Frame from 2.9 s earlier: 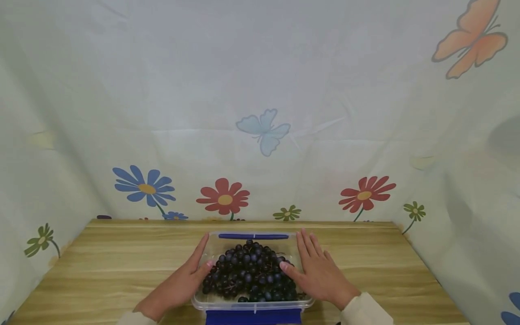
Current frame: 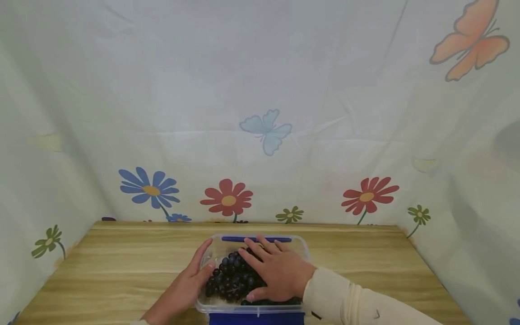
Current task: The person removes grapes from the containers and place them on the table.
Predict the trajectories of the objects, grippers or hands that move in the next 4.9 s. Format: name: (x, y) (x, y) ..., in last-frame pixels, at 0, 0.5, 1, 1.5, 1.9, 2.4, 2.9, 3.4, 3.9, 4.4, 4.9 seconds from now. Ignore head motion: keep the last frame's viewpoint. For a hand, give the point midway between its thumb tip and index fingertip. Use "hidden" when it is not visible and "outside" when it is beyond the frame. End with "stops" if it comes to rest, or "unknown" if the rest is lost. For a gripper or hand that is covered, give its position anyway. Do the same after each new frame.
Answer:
right hand: (238, 269) (231, 272) (225, 272) (220, 270) (220, 267) (226, 265) (231, 258) (232, 261) (234, 263) (235, 266) (243, 262)

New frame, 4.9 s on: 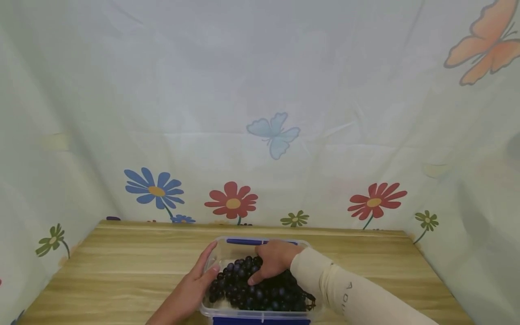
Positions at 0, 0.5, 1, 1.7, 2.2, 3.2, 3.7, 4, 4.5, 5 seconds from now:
right hand: (247, 266) (246, 270) (244, 266) (234, 259) (228, 256) (227, 263) (229, 268) (232, 268) (235, 263) (236, 263)

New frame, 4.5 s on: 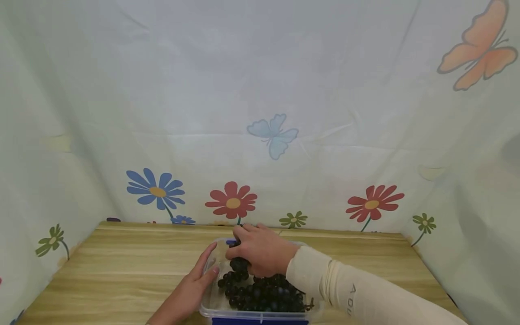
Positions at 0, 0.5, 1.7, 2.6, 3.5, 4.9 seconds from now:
small bunch of dark grapes: (238, 265) (240, 263) (236, 260) (235, 258) (236, 254) (237, 252)
right hand: (233, 262) (234, 261) (228, 257) (228, 257) (229, 254) (229, 250)

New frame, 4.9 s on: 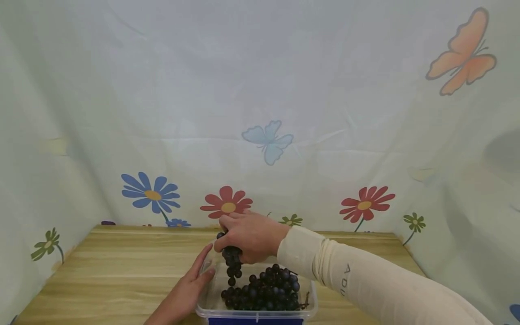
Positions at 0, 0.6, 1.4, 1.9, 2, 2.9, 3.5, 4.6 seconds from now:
small bunch of dark grapes: (232, 255) (232, 253) (233, 252) (233, 250) (233, 250) (233, 248) (233, 247) (233, 243)
right hand: (224, 253) (224, 251) (225, 249) (224, 248) (224, 247) (225, 247) (225, 246) (224, 242)

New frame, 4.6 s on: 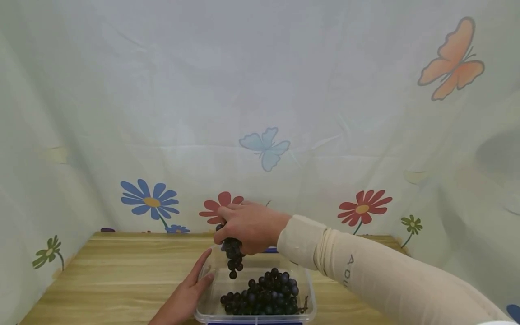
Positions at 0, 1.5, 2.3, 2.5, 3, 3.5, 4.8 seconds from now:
small bunch of dark grapes: (232, 247) (231, 245) (230, 240) (230, 240) (228, 238) (229, 237) (231, 227)
right hand: (224, 246) (222, 242) (222, 238) (221, 237) (220, 235) (221, 234) (219, 222)

